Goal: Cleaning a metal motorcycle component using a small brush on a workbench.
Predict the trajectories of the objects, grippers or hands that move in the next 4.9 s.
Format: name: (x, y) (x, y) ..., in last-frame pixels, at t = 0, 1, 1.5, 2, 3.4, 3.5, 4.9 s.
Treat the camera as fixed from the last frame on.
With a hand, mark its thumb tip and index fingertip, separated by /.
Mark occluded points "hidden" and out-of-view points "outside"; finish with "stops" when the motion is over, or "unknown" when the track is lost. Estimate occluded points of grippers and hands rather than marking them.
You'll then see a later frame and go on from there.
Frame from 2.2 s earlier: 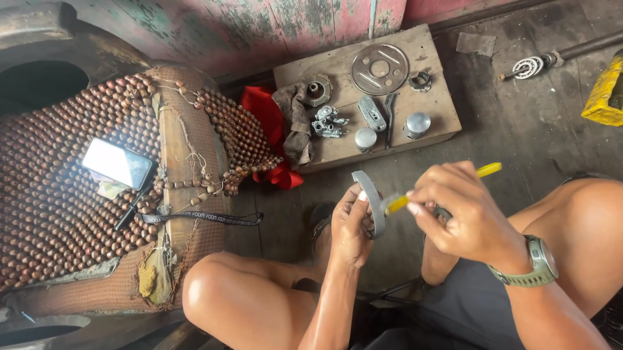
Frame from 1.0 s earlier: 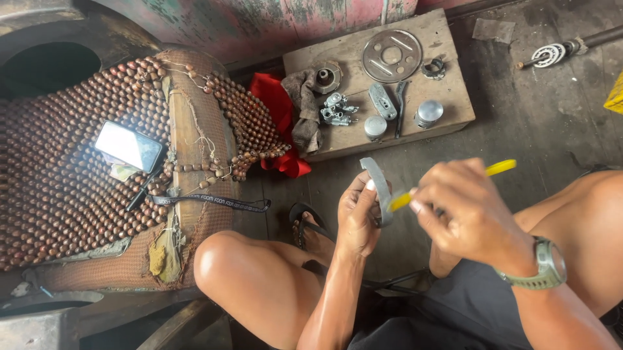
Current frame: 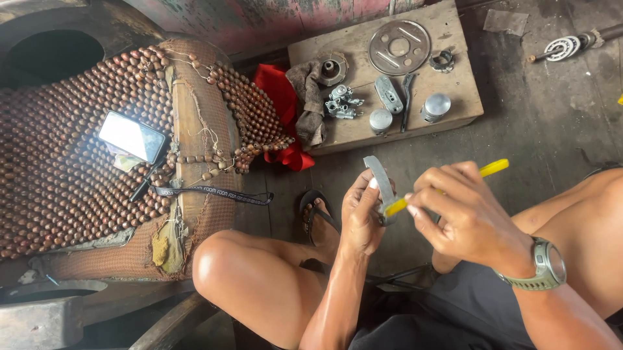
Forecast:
small yellow brush: (446, 188) (471, 168) (447, 186) (457, 182) (467, 174) (454, 184) (468, 175)
right hand: (414, 204)/(419, 206) (428, 187)/(433, 192) (416, 203)/(422, 205) (422, 197)/(426, 201) (429, 191)/(430, 194) (419, 200)/(423, 204) (428, 195)/(429, 196)

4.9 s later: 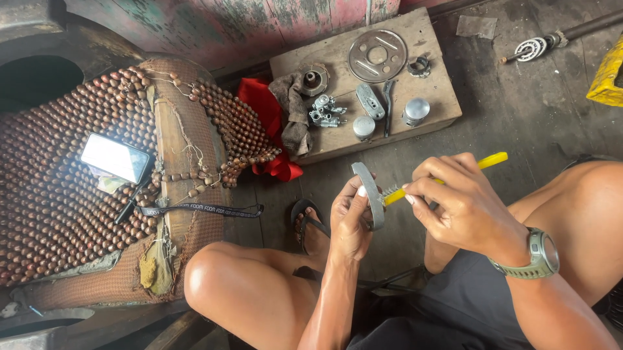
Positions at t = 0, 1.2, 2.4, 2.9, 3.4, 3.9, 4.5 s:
curved gray metal brake shoe: (373, 195) (388, 196) (383, 196) stops
small yellow brush: (445, 179) (453, 192) (446, 189) (444, 192) (444, 192) (452, 185) (448, 188)
left hand: (366, 190)/(375, 178) (382, 191)/(391, 180) (376, 191)/(386, 179) stops
right hand: (409, 200)/(410, 201) (419, 205)/(421, 210) (414, 205)/(414, 206) stops

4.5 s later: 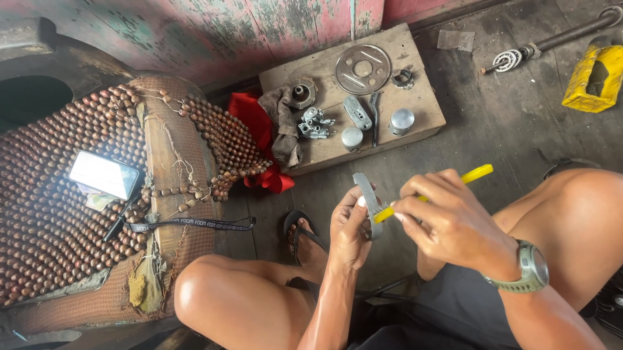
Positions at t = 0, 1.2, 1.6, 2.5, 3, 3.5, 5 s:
curved gray metal brake shoe: (371, 203) (371, 203) (371, 204) (372, 204) (370, 205) (371, 203) (388, 204)
small yellow brush: (432, 193) (441, 190) (427, 197) (430, 198) (452, 182) (429, 196) (445, 202)
left hand: (364, 199)/(375, 187) (364, 199)/(373, 188) (365, 200)/(373, 188) (366, 201)/(374, 188) (364, 200)/(373, 188) (365, 200)/(373, 188) (383, 202)/(391, 189)
right hand: (402, 211)/(401, 211) (406, 207)/(406, 209) (396, 214)/(400, 213) (400, 212)/(401, 214) (412, 201)/(413, 202) (399, 213)/(400, 212) (415, 217)/(416, 217)

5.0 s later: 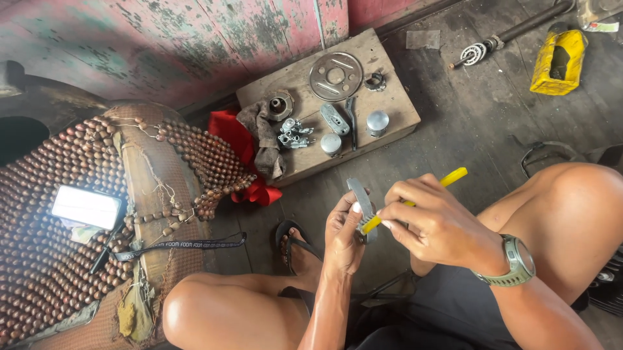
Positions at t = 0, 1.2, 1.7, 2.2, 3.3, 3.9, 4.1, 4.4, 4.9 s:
curved gray metal brake shoe: (365, 207) (356, 207) (356, 208) (358, 209) (360, 209) (355, 209) stops
small yellow brush: (414, 200) (402, 195) (399, 196) (397, 196) (396, 198) (396, 191) (390, 193) (383, 192) (388, 191)
left hand: (359, 206)/(368, 192) (350, 207)/(359, 192) (349, 206)/(358, 193) (351, 205)/(361, 192) (353, 206)/(362, 192) (349, 207)/(359, 191) (347, 206)/(358, 191) stops
right hand: (387, 218)/(388, 218) (375, 214)/(376, 216) (372, 214)/(372, 215) (370, 214)/(370, 216) (369, 216)/(370, 218) (366, 215)/(368, 214) (363, 214)/(365, 217) (360, 210)/(361, 216) (361, 213)/(368, 219)

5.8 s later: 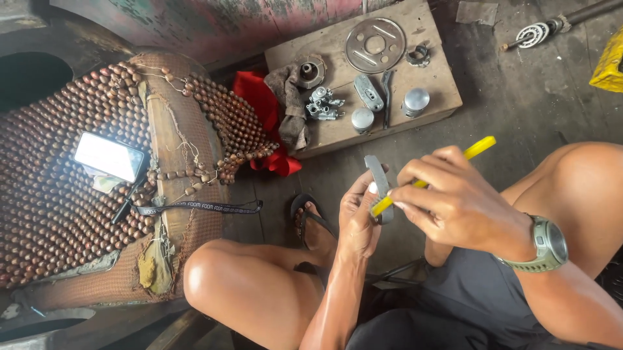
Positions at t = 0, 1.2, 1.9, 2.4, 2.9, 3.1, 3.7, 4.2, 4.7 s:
small yellow brush: (432, 176) (454, 165) (455, 165) (453, 168) (445, 176) (452, 171) (453, 172) (451, 173) (448, 177)
left hand: (377, 188)/(385, 170) (388, 191)/(390, 168) stops
right hand: (398, 199)/(399, 197) (416, 187)/(415, 186) (413, 188)/(411, 186) (416, 187)/(412, 187) (410, 194)/(408, 193) (416, 189)/(413, 188) (418, 188)/(418, 189) (418, 189)/(416, 191) (414, 194)/(414, 192)

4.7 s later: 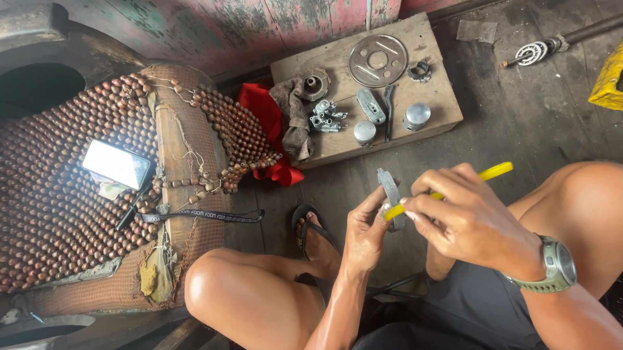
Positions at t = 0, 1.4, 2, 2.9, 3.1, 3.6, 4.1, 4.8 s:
curved gray metal brake shoe: (393, 198) (393, 198) (393, 198) (394, 196) (390, 177) (382, 111) (402, 127) (394, 141)
small yellow brush: (448, 191) (447, 190) (453, 186) (461, 172) (461, 141) (487, 59) (486, 83) (466, 106)
left hand: (390, 206)/(392, 180) (391, 206)/(394, 180) (392, 207)/(393, 180) (390, 204)/(390, 178) (386, 188)/(393, 163) (379, 118)/(380, 125) (397, 129)/(397, 140) (390, 143)/(389, 152)
right hand: (414, 206)/(414, 205) (415, 207)/(416, 206) (417, 202)/(418, 203) (417, 193)/(418, 191) (413, 173)/(419, 170) (424, 110)/(430, 107) (434, 121)/(437, 120) (424, 139)/(425, 135)

